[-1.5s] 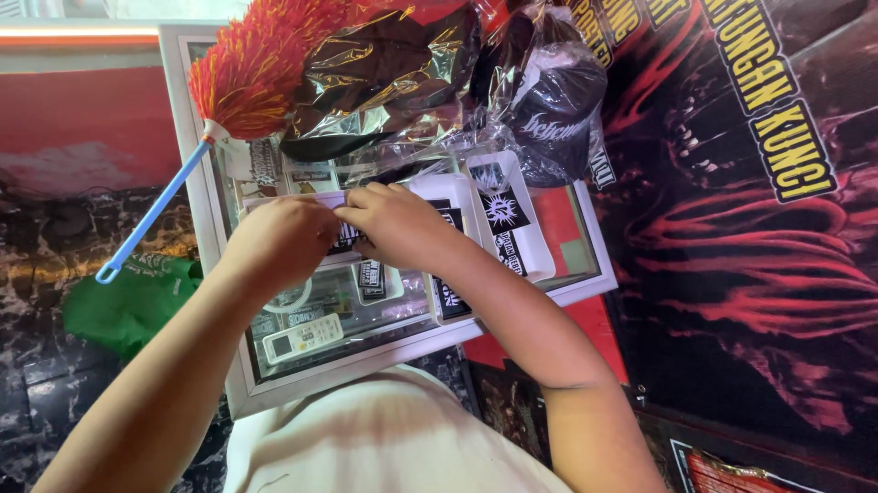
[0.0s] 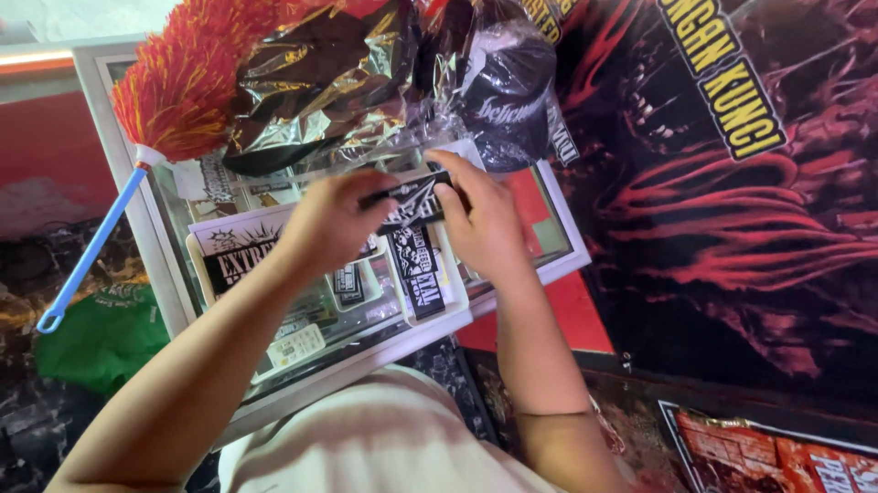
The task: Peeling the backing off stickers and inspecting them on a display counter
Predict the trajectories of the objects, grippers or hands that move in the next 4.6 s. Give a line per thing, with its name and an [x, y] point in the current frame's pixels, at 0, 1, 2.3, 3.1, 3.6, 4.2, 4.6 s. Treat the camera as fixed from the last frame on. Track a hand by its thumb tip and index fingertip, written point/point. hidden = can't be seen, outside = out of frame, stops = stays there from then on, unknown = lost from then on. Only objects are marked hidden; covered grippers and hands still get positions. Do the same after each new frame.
small black sticker with white logo: [410, 201] [395, 204] [378, 190] [356, 154] [361, 148] [380, 136] [413, 157]
left hand: [397, 207]/[403, 190] [371, 194]/[376, 176] [334, 186]/[359, 161] [327, 147]/[352, 122] [350, 141]/[350, 103] [362, 144]/[359, 114] [384, 143]/[387, 108]
right hand: [434, 182]/[421, 149] [416, 209]/[417, 169] [361, 214]/[369, 162] [382, 155]/[368, 118] [396, 138]/[389, 112] [388, 146]/[387, 110] [435, 144]/[433, 120]

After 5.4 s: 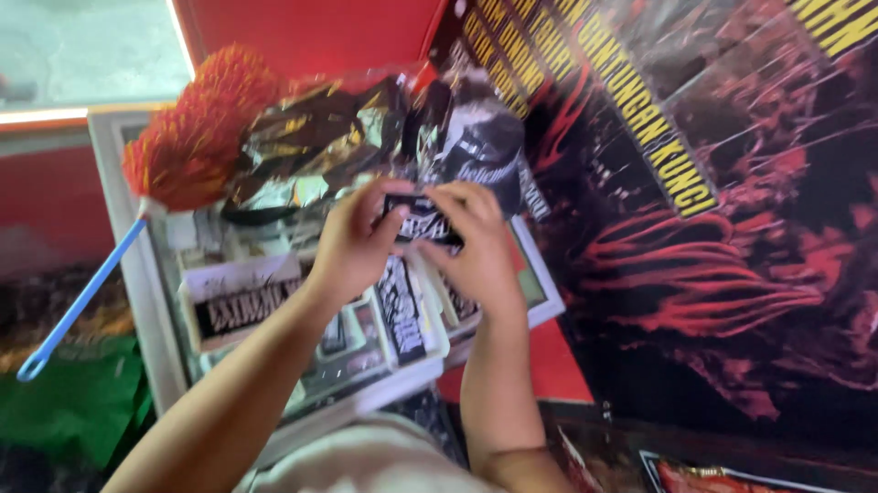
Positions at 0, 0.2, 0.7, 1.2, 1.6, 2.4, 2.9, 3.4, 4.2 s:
small black sticker with white logo: [424, 219] [426, 220] [423, 221] [422, 215] [426, 217] [412, 213] [414, 206] [417, 207] [408, 203]
left hand: [403, 207]/[412, 188] [409, 206]/[424, 188] [407, 222]/[416, 181] [404, 218]/[407, 175] [407, 208]/[415, 179] [401, 207]/[401, 175] [399, 222]/[387, 159] [391, 207]/[392, 177] [375, 197]/[389, 176]
right hand: [417, 242]/[426, 192] [439, 222]/[437, 190] [435, 221]/[440, 193] [415, 244]/[430, 185] [450, 211]/[445, 188] [404, 243]/[416, 187] [444, 206]/[438, 180] [439, 205]/[447, 168] [411, 223]/[418, 185]

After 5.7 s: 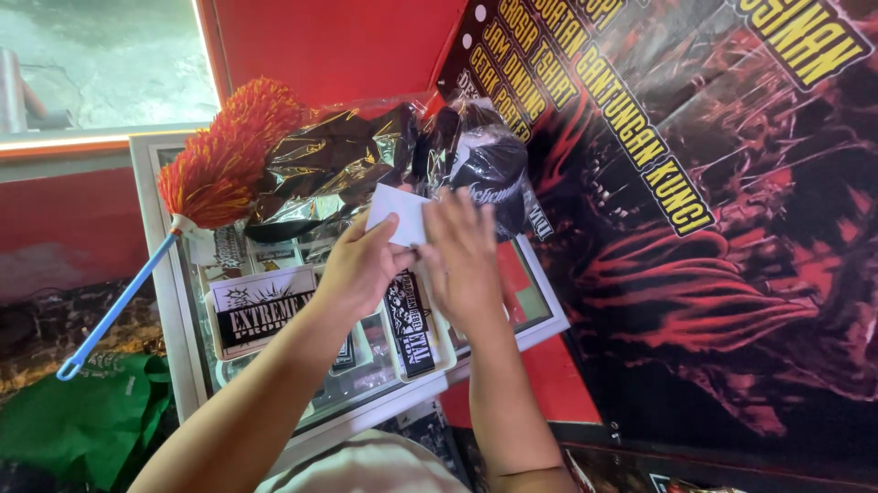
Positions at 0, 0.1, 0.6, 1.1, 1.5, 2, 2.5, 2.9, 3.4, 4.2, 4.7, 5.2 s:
left hand: [396, 212]/[406, 196] [399, 210]/[406, 197] [412, 219]/[413, 205] [391, 226]/[405, 223] [396, 223]/[413, 205] [393, 231]/[409, 214] [385, 220]/[376, 171] [379, 218]/[376, 200] [399, 231]/[389, 241] [384, 211]/[386, 204] [392, 231]/[400, 193] [383, 224]/[390, 203]
right hand: [423, 245]/[428, 203] [400, 254]/[403, 209] [436, 238]/[468, 190] [444, 232]/[437, 222] [447, 223]/[445, 211] [386, 256]/[365, 227] [447, 223]/[455, 194] [431, 228]/[440, 200] [430, 220]/[420, 207] [437, 223]/[435, 216] [443, 220]/[441, 194] [442, 221]/[443, 189]

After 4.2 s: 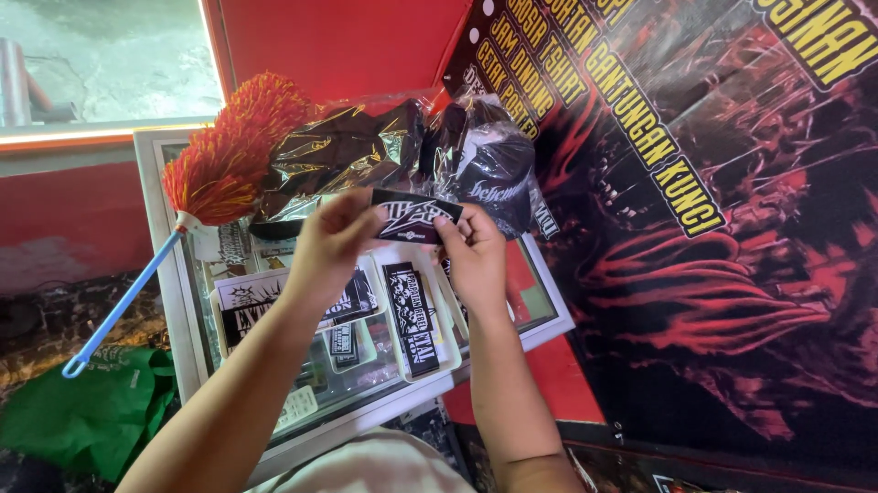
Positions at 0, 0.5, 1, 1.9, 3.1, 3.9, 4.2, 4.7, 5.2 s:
small black sticker with white logo: [416, 219] [417, 219] [417, 219] [439, 223] [432, 231] [421, 224] [408, 229] stops
left hand: [391, 209]/[393, 201] [399, 229]/[407, 190] [389, 222]/[397, 201] [421, 225]/[417, 182] [409, 222]/[427, 204] [402, 236]/[411, 198] [400, 234]/[417, 207] [391, 231]/[393, 182] [405, 230]/[406, 213]
right hand: [444, 221]/[442, 214] [450, 218]/[448, 192] [449, 219]/[450, 187] [472, 225]/[468, 200] [437, 229]/[454, 205] [445, 228]/[457, 197] [431, 235]/[427, 213] [400, 259]/[414, 207] [429, 235]/[435, 198]

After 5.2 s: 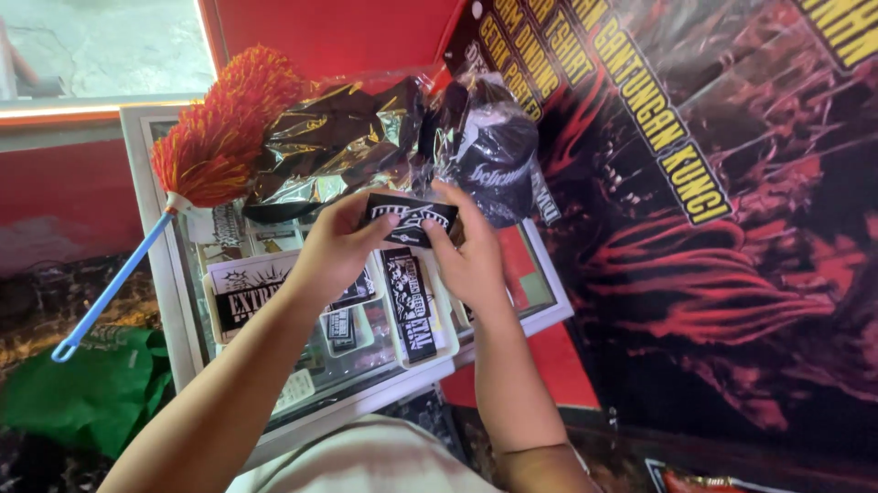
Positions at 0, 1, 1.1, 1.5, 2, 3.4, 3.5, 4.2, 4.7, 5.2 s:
small black sticker with white logo: [410, 220] [389, 216] [386, 219] [396, 223] [397, 210] [399, 198] [398, 199] [400, 212] [403, 204] [435, 193]
left hand: [404, 216]/[405, 198] [377, 227]/[390, 200] [375, 228]/[387, 197] [379, 236]/[389, 192] [387, 216]/[398, 188] [382, 203]/[388, 151] [377, 198]/[376, 148] [398, 206]/[404, 194] [388, 196]/[393, 187] [437, 241]/[447, 211]
right hand: [429, 222]/[436, 183] [412, 218]/[410, 182] [398, 238]/[401, 197] [422, 228]/[424, 200] [418, 214]/[408, 189] [424, 200]/[424, 169] [427, 197]/[424, 170] [420, 210]/[407, 189] [436, 233]/[431, 184] [460, 209]/[459, 198]

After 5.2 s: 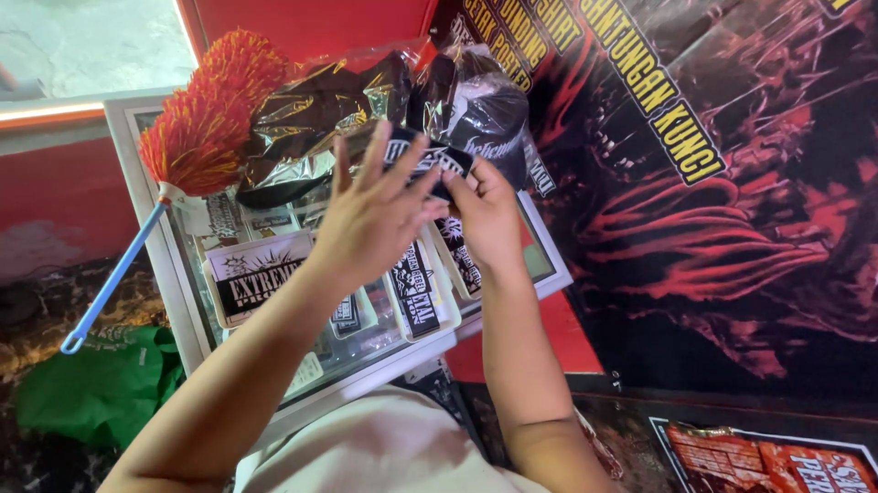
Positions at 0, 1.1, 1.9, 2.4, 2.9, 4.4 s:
small black sticker with white logo: [425, 160] [403, 181] [434, 153] [382, 163] [396, 179] [395, 182]
left hand: [429, 205]/[438, 175] [383, 169]/[383, 154] [348, 167]/[361, 124] [370, 155]/[386, 146] [369, 179]/[382, 168] [374, 181]/[367, 134]
right hand: [452, 175]/[450, 164] [429, 185]/[429, 162] [461, 161]/[463, 153] [383, 205]/[372, 161] [423, 185]/[425, 175] [426, 188]/[433, 157]

